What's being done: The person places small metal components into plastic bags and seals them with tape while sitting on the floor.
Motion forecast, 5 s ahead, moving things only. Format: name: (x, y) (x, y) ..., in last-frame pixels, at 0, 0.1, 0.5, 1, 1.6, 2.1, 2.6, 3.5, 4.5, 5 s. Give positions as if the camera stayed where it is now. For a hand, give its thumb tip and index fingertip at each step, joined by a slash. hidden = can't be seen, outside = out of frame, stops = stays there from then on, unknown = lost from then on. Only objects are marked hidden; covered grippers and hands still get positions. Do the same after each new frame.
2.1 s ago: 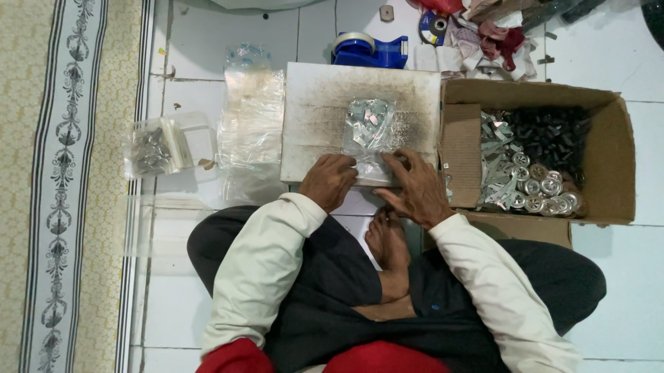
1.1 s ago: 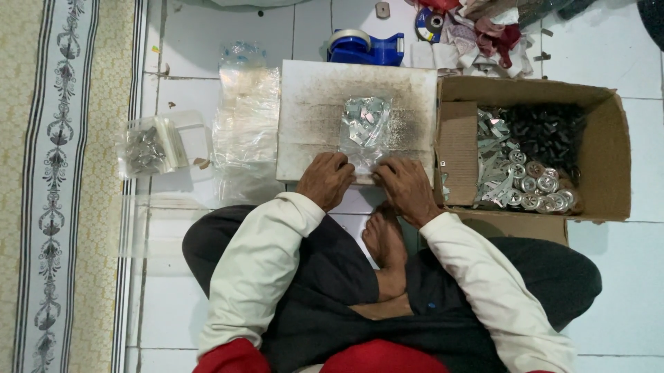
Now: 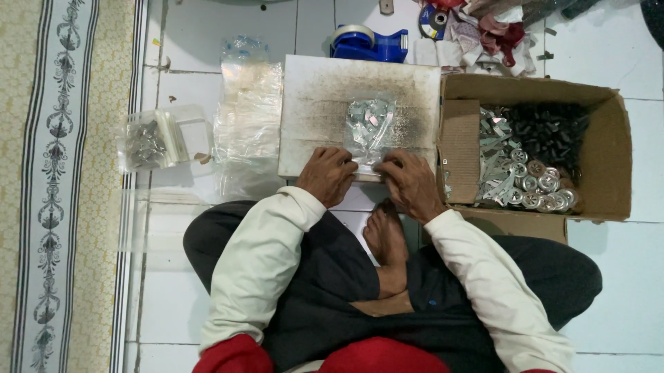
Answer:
clear plastic bag of metal parts: (369, 126) (369, 126) (370, 128) (371, 134) (373, 134) (374, 132) (384, 71) (371, 122) (367, 128) (367, 127)
left hand: (354, 175)/(356, 170) (351, 172)/(352, 171) (348, 168)/(352, 164) (354, 165)/(355, 161) (353, 174)/(355, 171) (352, 162)/(355, 160) (372, 42)/(371, 44) (352, 150)/(350, 150) (351, 154)/(355, 155) (365, 181)/(378, 154)
right hand: (386, 173)/(378, 172) (380, 175)/(377, 173) (380, 172)/(378, 168) (380, 169)/(378, 165) (383, 170)/(378, 168) (384, 167)/(381, 164) (413, 55)/(418, 53) (384, 160)/(381, 154) (384, 151)/(387, 145) (390, 150)/(387, 141)

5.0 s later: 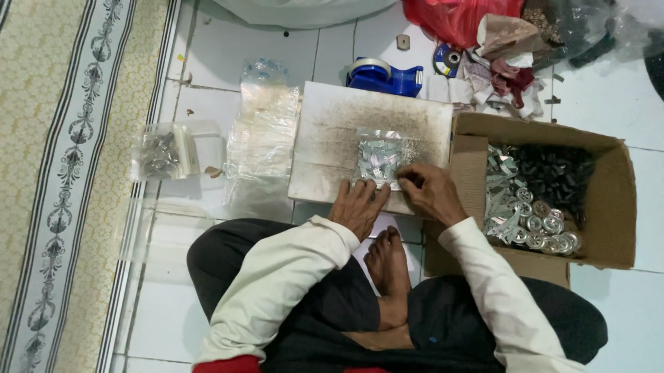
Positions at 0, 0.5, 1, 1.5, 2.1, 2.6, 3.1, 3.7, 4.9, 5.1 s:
strip of clear tape: hidden hidden hidden hidden (419, 76) (429, 80) (415, 106) (393, 148) (379, 156) (386, 154)
right hand: (400, 182)/(398, 173) (419, 77)/(410, 69) (411, 79)/(410, 77) (409, 74)/(418, 80) (415, 80)/(436, 75) (432, 60)/(442, 65) (451, 70)/(457, 58) (396, 166)/(384, 127) (382, 181)/(375, 128) (379, 180)/(390, 128)

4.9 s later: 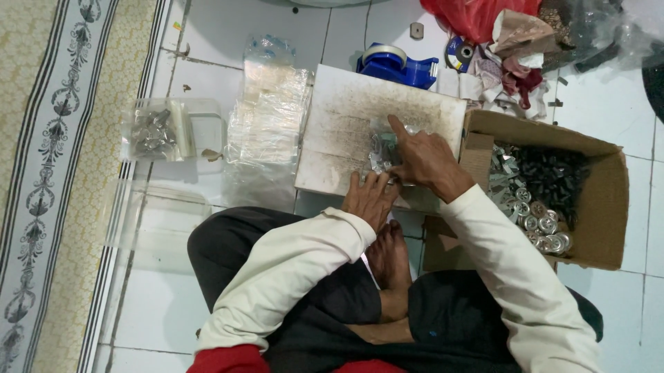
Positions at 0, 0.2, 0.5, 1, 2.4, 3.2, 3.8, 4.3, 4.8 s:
clear plastic bag of metal parts: (388, 148) (390, 149) (395, 153) (395, 157) (233, 162) (159, 129) stops
left hand: (387, 201)/(393, 189) (388, 203)/(400, 184) (382, 192)/(398, 171) (404, 195)/(396, 185) (199, 156)/(198, 155) (249, 149)/(247, 140) (337, 196)/(343, 178) (341, 189)/(344, 179) (333, 190)/(336, 179)
right hand: (393, 174)/(390, 119) (391, 173)/(404, 120) (426, 158)/(439, 146) (403, 181)/(397, 194) (233, 170)/(246, 167) (302, 185)/(299, 179) (403, 206)/(408, 191) (393, 205)/(408, 198) (400, 205)/(413, 193)

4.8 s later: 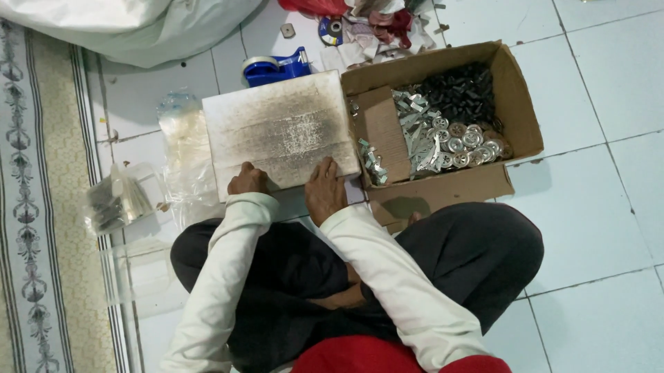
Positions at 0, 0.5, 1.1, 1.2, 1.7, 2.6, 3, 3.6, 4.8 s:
flat silver metal lever: hidden hidden hidden hidden hidden hidden hidden (311, 143) (277, 138)
flat silver metal lever: hidden hidden hidden hidden hidden hidden (445, 132) (343, 140) (295, 139)
left hand: (263, 193)/(262, 184) (263, 194)/(262, 181) (268, 193)/(264, 183) (269, 194)/(264, 182) (264, 198)/(263, 186) (407, 146)/(405, 143) (411, 139)/(412, 133) (311, 159)/(309, 152) (414, 149)/(409, 152)
right hand: (314, 182)/(322, 167) (316, 185)/(322, 162) (324, 187)/(319, 163) (327, 185)/(319, 165) (427, 136)/(417, 127) (428, 145)/(426, 143) (446, 135)/(441, 130) (343, 148)/(347, 141) (437, 146)/(430, 141)

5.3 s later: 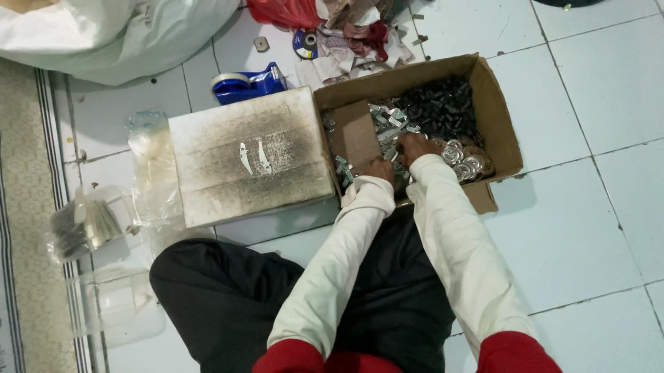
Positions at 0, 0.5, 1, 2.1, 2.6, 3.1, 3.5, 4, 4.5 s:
flat silver metal lever: hidden hidden hidden (281, 154) (259, 161) stops
flat silver metal lever: hidden hidden hidden hidden hidden hidden hidden (390, 153) (320, 163)
flat silver metal lever: hidden hidden hidden hidden hidden hidden (410, 150) (402, 146) (361, 147)
left hand: (383, 172)/(383, 172) (375, 160)/(376, 162) (376, 154)/(377, 153) (244, 164)/(241, 158) (362, 166)/(363, 161) (386, 169)/(385, 170) (393, 160)/(390, 146) (389, 149)/(387, 145) (312, 168)/(310, 162)
right hand: (400, 159)/(398, 149) (400, 157)/(394, 151) (397, 160)/(399, 148) (273, 163)/(269, 155) (399, 149)/(395, 143) (410, 163)/(407, 161) (410, 160)/(408, 155) (401, 145)/(404, 136) (355, 154)/(362, 146)

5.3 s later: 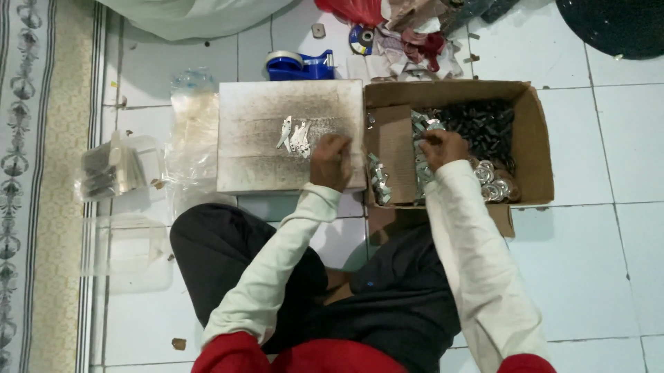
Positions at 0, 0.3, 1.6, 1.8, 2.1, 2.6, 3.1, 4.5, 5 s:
flat silver metal lever: hidden hidden hidden hidden hidden (433, 156) (375, 150) (302, 141) (302, 141)
flat silver metal lever: hidden hidden hidden hidden hidden (451, 143) (413, 134) (323, 147) (323, 147)
left hand: (349, 147)/(351, 142) (433, 157)/(426, 159) (429, 167)/(426, 161) (428, 164)/(427, 153) (432, 153)/(427, 155) (433, 156)/(435, 155) (370, 158)/(364, 153) (428, 163)/(423, 158) (426, 160)/(422, 169)
right hand: (421, 145)/(421, 137) (449, 163)/(441, 157) (444, 164)/(441, 164) (439, 170)/(440, 165) (453, 163)/(447, 164) (453, 145)/(456, 137) (411, 151)/(416, 146) (445, 166)/(449, 160) (450, 172)/(447, 167)

